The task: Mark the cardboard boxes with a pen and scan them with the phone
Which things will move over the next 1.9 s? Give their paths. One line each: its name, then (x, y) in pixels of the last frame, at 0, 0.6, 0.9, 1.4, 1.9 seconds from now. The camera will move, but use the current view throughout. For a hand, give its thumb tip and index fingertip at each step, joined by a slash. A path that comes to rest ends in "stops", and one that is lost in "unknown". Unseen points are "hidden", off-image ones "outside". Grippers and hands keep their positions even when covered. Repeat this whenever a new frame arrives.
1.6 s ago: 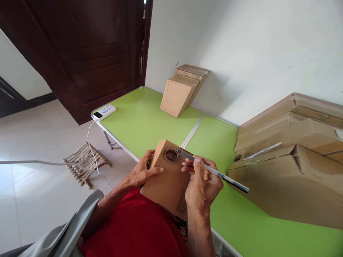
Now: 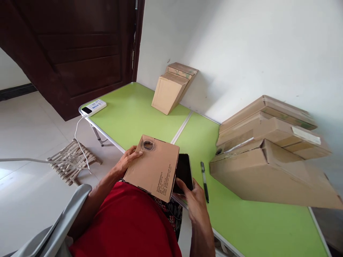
small flat cardboard box with a round mark: (152, 167) (150, 172) (152, 174) (148, 172) (132, 149)
smartphone: (183, 173) (175, 176) (166, 174) (170, 177) (184, 166)
left hand: (143, 152)/(143, 150) (155, 161)/(152, 151) (155, 164)/(153, 153) (151, 159)/(149, 151) (122, 142)/(119, 139)
right hand: (176, 175)/(178, 176) (172, 186)/(175, 171) (162, 184)/(168, 168) (166, 184)/(168, 172) (181, 165)/(179, 166)

